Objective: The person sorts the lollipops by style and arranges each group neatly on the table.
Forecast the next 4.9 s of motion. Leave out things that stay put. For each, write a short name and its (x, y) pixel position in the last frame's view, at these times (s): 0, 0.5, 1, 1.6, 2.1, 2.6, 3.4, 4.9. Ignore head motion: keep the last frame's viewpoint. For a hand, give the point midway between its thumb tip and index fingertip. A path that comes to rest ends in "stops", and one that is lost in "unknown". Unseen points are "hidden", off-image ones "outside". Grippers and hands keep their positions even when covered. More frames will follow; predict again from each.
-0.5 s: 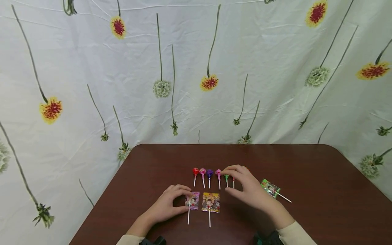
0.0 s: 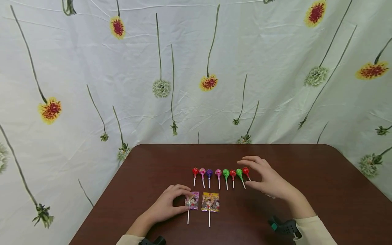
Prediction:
right hand: (233, 173) (249, 178) (257, 185) (260, 187) (255, 186) stops

